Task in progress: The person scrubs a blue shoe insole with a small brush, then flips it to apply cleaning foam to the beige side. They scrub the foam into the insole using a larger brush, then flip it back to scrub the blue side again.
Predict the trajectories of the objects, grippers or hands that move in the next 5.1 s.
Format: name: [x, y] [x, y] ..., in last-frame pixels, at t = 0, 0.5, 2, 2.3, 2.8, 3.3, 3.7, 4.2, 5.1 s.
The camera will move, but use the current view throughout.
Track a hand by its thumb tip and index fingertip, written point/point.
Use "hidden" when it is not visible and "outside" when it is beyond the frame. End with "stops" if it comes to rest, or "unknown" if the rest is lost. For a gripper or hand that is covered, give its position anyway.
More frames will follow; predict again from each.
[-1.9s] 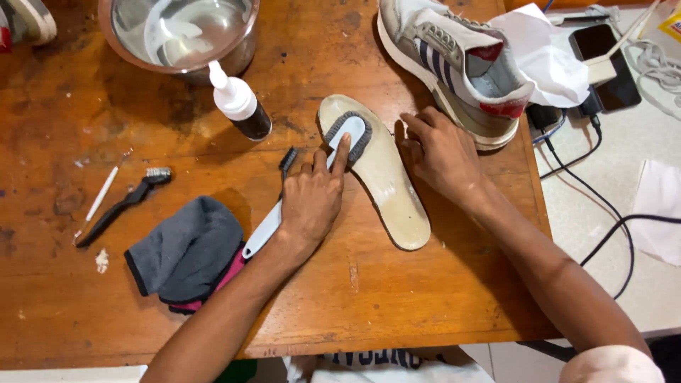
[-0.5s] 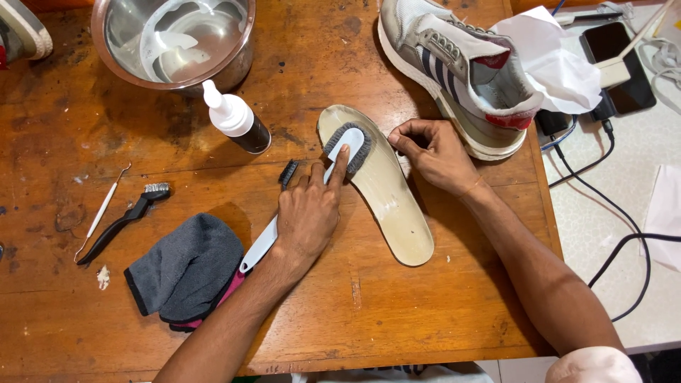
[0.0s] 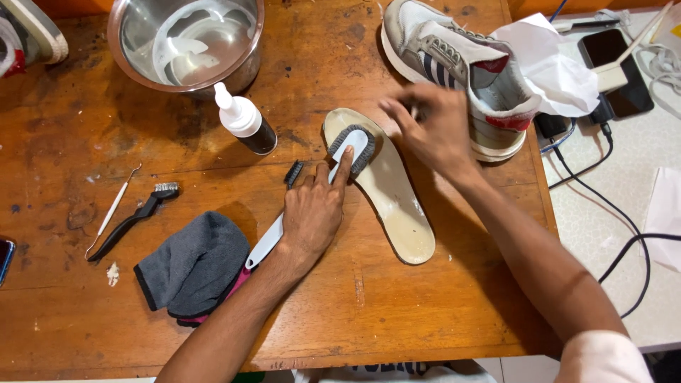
large white-handled scrub brush: [315, 191] [317, 189] [312, 194] [321, 194] [353, 249] [326, 205] [352, 246] [359, 239] [347, 262]
left hand: [330, 195]/[350, 149] [325, 189]/[349, 145] [331, 199]/[355, 153] [341, 189]/[367, 158] [376, 255]/[404, 227] [337, 204]/[381, 165] [359, 252]/[424, 223] [372, 251]/[433, 219] [348, 253]/[402, 215]
right hand: [382, 103]/[386, 104] [391, 54]/[372, 62] [427, 267]/[419, 264] [428, 267]/[422, 268] [432, 266]/[430, 271] [443, 276]/[426, 259] [437, 281]/[425, 266] [428, 277]/[424, 268] [426, 281]/[426, 268]

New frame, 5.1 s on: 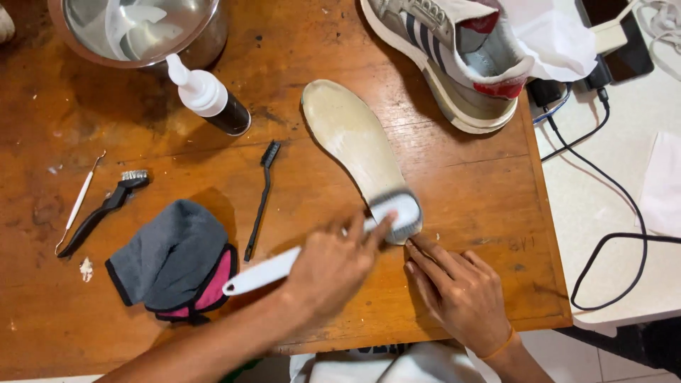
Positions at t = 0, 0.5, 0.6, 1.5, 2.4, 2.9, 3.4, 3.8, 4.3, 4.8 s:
blue and beige shoe insole: [362, 157] [369, 158] [375, 157] [370, 161] [363, 152] [367, 159] [367, 159] [367, 159] [354, 150] [393, 142]
large white-handled scrub brush: [328, 245] [276, 153] [300, 180] [294, 134] [318, 218] [338, 248] [337, 250] [323, 219] [298, 209] [286, 206]
left hand: [329, 235]/[385, 193] [294, 144]/[311, 100] [323, 170]/[348, 130] [319, 125]/[334, 83] [338, 216]/[376, 170] [339, 260]/[409, 216] [355, 254]/[400, 215] [340, 222]/[350, 194] [299, 199]/[311, 166] [289, 201]/[290, 159]
right hand: [409, 262]/[409, 248] [408, 258]/[408, 243] [409, 259]/[409, 241] [408, 257]/[407, 244] [415, 260]/[409, 248] [482, 239]/[461, 210] [469, 236]/[453, 202] [422, 225]/[422, 187] [349, 169]/[353, 127] [390, 128]/[368, 111]

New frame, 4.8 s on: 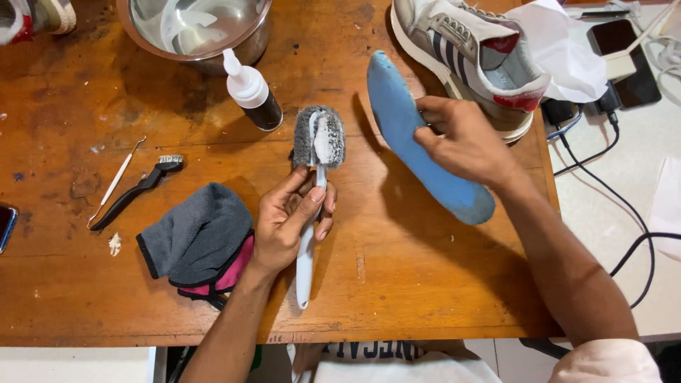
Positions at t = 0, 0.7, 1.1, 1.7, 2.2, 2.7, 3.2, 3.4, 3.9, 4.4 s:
blue and beige shoe insole: [419, 144] [408, 182] [403, 174] [423, 182] [426, 184] [427, 192] [426, 197] [419, 194] [422, 197] [427, 195]
large white-handled scrub brush: [315, 197] [314, 194] [318, 200] [331, 184] [340, 150] [329, 152] [330, 154] [311, 143] [329, 165] [332, 168]
left hand: [318, 192]/[322, 154] [326, 184]/[325, 152] [333, 187]/[332, 154] [344, 169]/[348, 129] [344, 147]/[359, 94] [348, 151]/[380, 116] [347, 150]/[380, 115] [329, 140]/[353, 100] [349, 164]/[380, 133] [357, 168]/[385, 133]
right hand: [416, 132]/[396, 115] [411, 171]/[406, 142] [385, 160]/[383, 135] [429, 168]/[392, 120] [400, 163]/[392, 124] [405, 175]/[394, 134] [399, 184]/[382, 142] [393, 181]/[381, 133] [398, 188]/[383, 144] [401, 185]/[388, 141]

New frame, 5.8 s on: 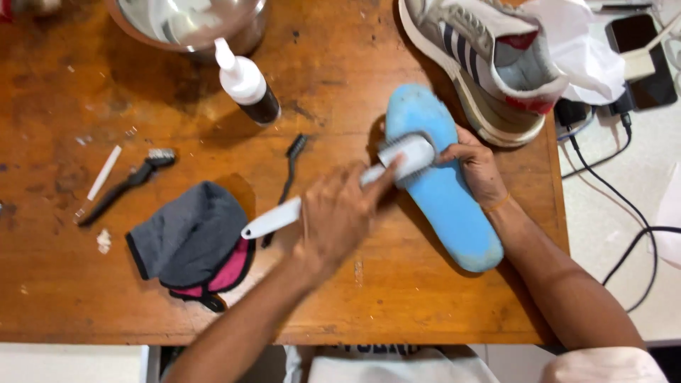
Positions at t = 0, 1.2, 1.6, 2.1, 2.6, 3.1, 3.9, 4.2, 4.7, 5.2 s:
blue and beige shoe insole: [441, 185] [428, 188] [395, 167] [403, 166] [412, 148] [411, 149] [410, 159] [413, 156] [412, 137] [420, 132]
large white-handled scrub brush: [345, 187] [343, 172] [323, 157] [326, 159] [315, 166] [332, 165] [305, 153] [292, 155] [310, 155] [352, 182]
left hand: [375, 180]/[400, 163] [362, 177]/[388, 155] [331, 158]/[366, 120] [344, 159]/[380, 129] [336, 170]/[365, 133] [355, 170]/[387, 137] [328, 153]/[351, 111] [315, 155]/[333, 106] [331, 151]/[307, 95] [399, 186]/[388, 161]
right hand: [434, 158]/[424, 117] [424, 175]/[414, 119] [408, 198]/[394, 118] [419, 187]/[402, 118] [427, 172]/[418, 99] [428, 175]/[418, 100] [430, 178]/[413, 107] [435, 174]/[420, 106] [441, 174]/[423, 108] [438, 168]/[435, 96]

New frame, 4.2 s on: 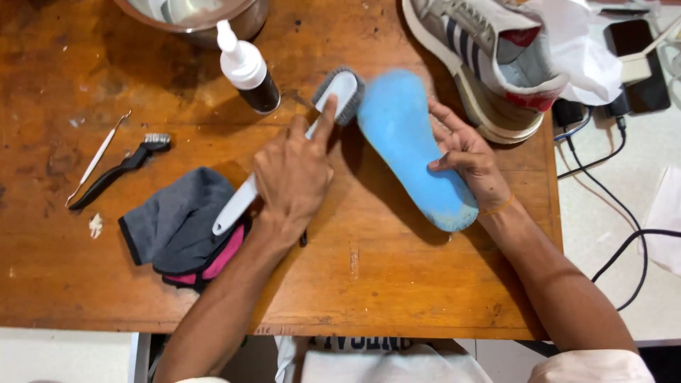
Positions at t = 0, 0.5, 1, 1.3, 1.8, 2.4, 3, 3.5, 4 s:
blue and beige shoe insole: [413, 152] [412, 132] [421, 127] [429, 121] [444, 144] [408, 185] [410, 163] [410, 155] [415, 146]
large white-handled scrub brush: [293, 147] [310, 147] [351, 176] [359, 180] [324, 155] [372, 88] [352, 159] [337, 140] [322, 119]
left hand: [315, 148]/[334, 99] [331, 143]/[309, 86] [398, 180]/[388, 156] [400, 195]/[386, 176] [358, 161]/[360, 152] [391, 111]/[394, 81] [364, 165]/[383, 126] [351, 159]/[357, 111] [336, 115]/[342, 81]
right hand: [435, 170]/[422, 102] [441, 170]/[425, 104] [438, 163]/[437, 92] [439, 159]/[448, 96] [504, 124]/[450, 119] [414, 201]/[383, 130] [415, 190]/[408, 133] [404, 203]/[391, 115] [413, 185]/[397, 107]

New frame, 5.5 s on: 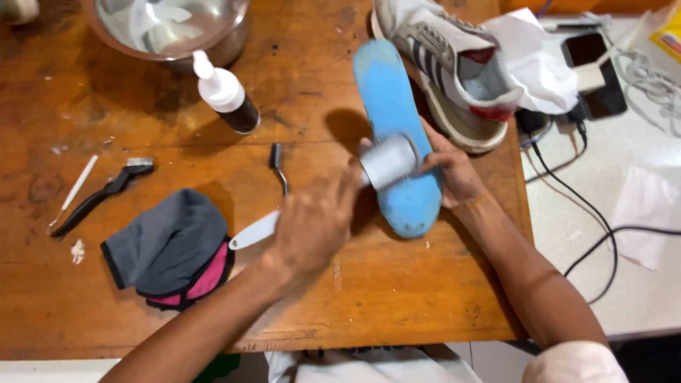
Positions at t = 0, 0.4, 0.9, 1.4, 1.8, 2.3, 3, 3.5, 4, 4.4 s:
blue and beige shoe insole: [397, 136] [396, 132] [396, 138] [390, 148] [389, 165] [405, 162] [400, 189] stops
large white-handled scrub brush: [330, 194] [305, 182] [303, 181] [301, 164] [326, 170] [296, 126] [320, 178] [284, 162] [292, 160] [310, 173]
left hand: [338, 198]/[357, 170] [316, 180]/[332, 153] [318, 178]/[329, 146] [314, 152]/[322, 128] [339, 180]/[353, 137] [301, 126]/[302, 127] [336, 182]/[358, 140] [304, 150]/[314, 114] [319, 147]/[328, 117] [338, 164]/[355, 137]
right hand: [408, 177]/[386, 104] [413, 168]/[396, 114] [409, 174]/[391, 122] [396, 180]/[380, 120] [400, 190]/[386, 128] [412, 134]/[380, 126] [403, 172]/[390, 157] [400, 175]/[386, 158] [400, 174]/[388, 153] [397, 174]/[385, 151]

